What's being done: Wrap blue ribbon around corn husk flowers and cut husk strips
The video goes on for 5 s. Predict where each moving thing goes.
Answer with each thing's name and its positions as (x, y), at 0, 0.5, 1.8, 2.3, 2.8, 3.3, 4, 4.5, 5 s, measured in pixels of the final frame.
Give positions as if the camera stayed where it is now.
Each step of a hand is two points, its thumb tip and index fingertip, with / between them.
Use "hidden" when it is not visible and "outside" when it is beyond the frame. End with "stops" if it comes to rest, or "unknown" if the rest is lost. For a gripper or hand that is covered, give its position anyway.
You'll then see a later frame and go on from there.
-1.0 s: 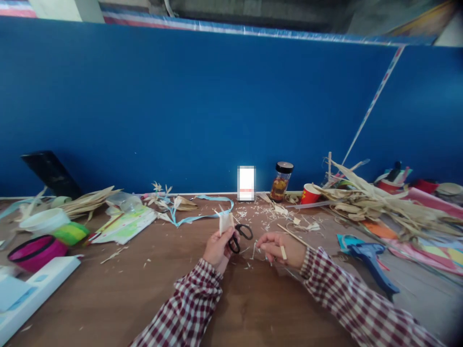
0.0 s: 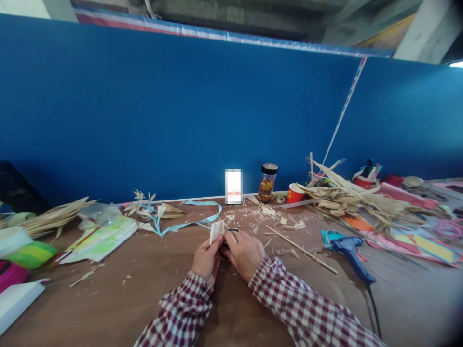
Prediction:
black-handled scissors: (228, 236) (244, 231) (242, 239) (241, 241) (240, 241) (241, 240) (236, 252) (232, 259) (234, 255)
rectangular corn husk piece: (216, 232) (222, 234) (231, 243) (231, 245) (231, 245) (232, 246) (202, 230) stops
left hand: (226, 236)/(224, 234) (230, 238)/(227, 239) (240, 249)/(237, 245) (240, 250)/(234, 255) (237, 251)/(234, 257) (235, 250)/(235, 257) (207, 232)/(209, 232) stops
right hand: (226, 250)/(226, 238) (238, 238)/(240, 224) (238, 245)/(239, 230) (236, 248)/(237, 231) (237, 246)/(237, 231) (238, 247)/(237, 230) (237, 254)/(228, 258) (233, 261)/(223, 268) (236, 257)/(224, 264)

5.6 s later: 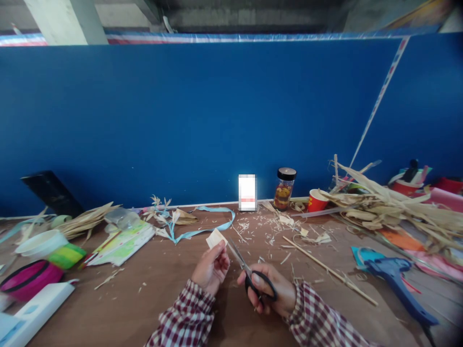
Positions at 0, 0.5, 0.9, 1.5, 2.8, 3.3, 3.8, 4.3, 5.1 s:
black-handled scissors: (248, 273) (252, 270) (261, 260) (259, 255) (275, 245) (274, 244) (275, 246) (253, 267) (258, 288)
rectangular corn husk piece: (216, 240) (215, 239) (215, 238) (241, 253) (235, 250) (243, 253) (253, 249) (214, 231) (242, 243)
left hand: (223, 243)/(223, 245) (222, 243)/(222, 245) (224, 242)/(222, 244) (250, 260)/(250, 266) (243, 254)/(238, 253) (249, 261)/(243, 253) (256, 268)/(244, 241) (215, 238)/(212, 234) (239, 250)/(238, 248)
right hand: (250, 274)/(238, 281) (252, 269)/(240, 280) (257, 260)/(249, 265) (249, 267)/(250, 249) (268, 249)/(267, 239) (263, 246)/(264, 237) (262, 248)/(264, 241) (260, 280)/(254, 262) (256, 257)/(255, 248)

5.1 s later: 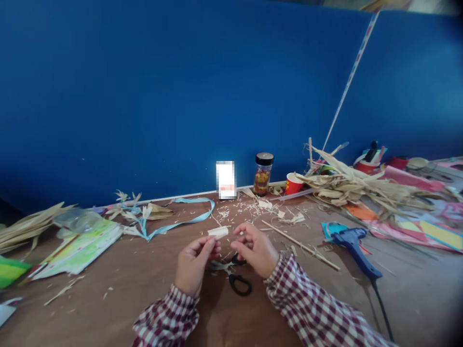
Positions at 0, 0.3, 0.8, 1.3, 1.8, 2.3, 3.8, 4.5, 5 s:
rectangular corn husk piece: (218, 232) (224, 239) (224, 241) (225, 241) (223, 241) (230, 243) (225, 252) (227, 253) (215, 241)
left hand: (214, 240)/(215, 237) (225, 248)/(227, 245) (225, 247)/(222, 248) (227, 247)/(217, 249) (225, 247)/(212, 244) (226, 248)/(223, 239) (233, 257)/(230, 249) (236, 259)/(233, 262) (223, 247)/(222, 249)
right hand: (232, 245)/(232, 236) (230, 245)/(231, 244) (230, 243)/(233, 242) (230, 243)/(236, 237) (235, 234)/(234, 231) (234, 242)/(240, 234) (233, 248)/(235, 238) (233, 244)/(236, 234) (240, 235)/(242, 239)

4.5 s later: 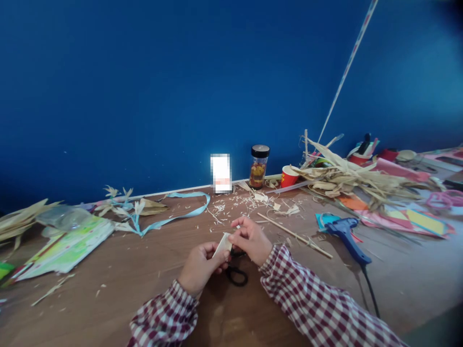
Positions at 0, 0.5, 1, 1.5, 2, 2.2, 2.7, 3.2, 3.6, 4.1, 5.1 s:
black-handled scissors: (231, 269) (231, 269) (222, 266) (224, 248) (209, 257) (209, 260) (211, 258) stops
rectangular corn husk piece: (223, 246) (211, 235) (182, 224) (168, 223) (180, 226) (181, 227) stops
left hand: (232, 251)/(229, 255) (219, 240)/(218, 242) (189, 227)/(187, 226) (177, 224)/(176, 224) (187, 228)/(186, 229) stops
right hand: (229, 236)/(232, 227) (236, 228)/(238, 232) (237, 274)/(233, 263) (241, 251)/(234, 250) (217, 268)/(211, 257) (220, 263)/(212, 265) (223, 257)/(212, 263) (226, 254)/(214, 258) (226, 254)/(214, 259) stops

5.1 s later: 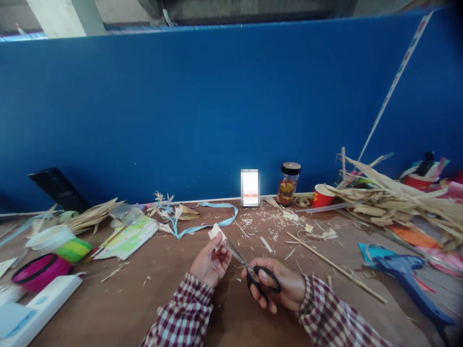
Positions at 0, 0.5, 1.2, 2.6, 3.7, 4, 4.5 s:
right hand: (259, 272)/(246, 276) (261, 270)/(246, 275) (261, 270)/(246, 276) (263, 268)/(247, 274) (262, 263)/(247, 269) stops

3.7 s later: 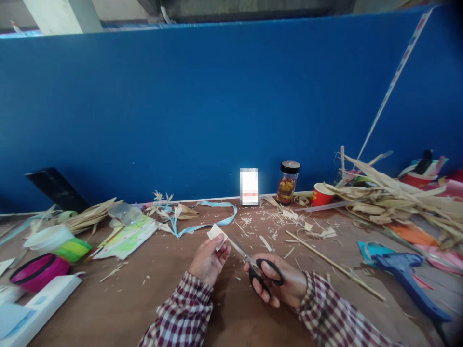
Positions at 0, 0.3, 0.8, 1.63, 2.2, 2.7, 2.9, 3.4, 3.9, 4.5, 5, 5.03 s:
black-handled scissors: (253, 264) (253, 264) (253, 264) (260, 264) (249, 282) (250, 296) stops
rectangular corn husk piece: (216, 233) (216, 233) (215, 233) (212, 231) (209, 230) (229, 239) (244, 249) (244, 247) (239, 246) (230, 238) (235, 244) (239, 247)
left hand: (222, 236)/(222, 238) (222, 236)/(221, 238) (222, 235)/(222, 237) (216, 233)/(216, 233) (218, 230)/(214, 231) (237, 242)/(235, 241) (251, 254)/(251, 251) (248, 254)/(249, 256) (244, 249)/(243, 250) (237, 243)/(233, 237) (240, 247)/(238, 249) (242, 250)/(240, 253)
right hand: (262, 262)/(247, 268) (262, 261)/(247, 269) (259, 261)/(247, 269) (253, 268)/(248, 255) (259, 299)/(248, 274) (250, 282)/(246, 271) (247, 274)/(254, 257) (253, 255)/(254, 257) (276, 236)/(273, 242) (257, 273)/(259, 268) (260, 257)/(252, 244) (259, 257)/(252, 242)

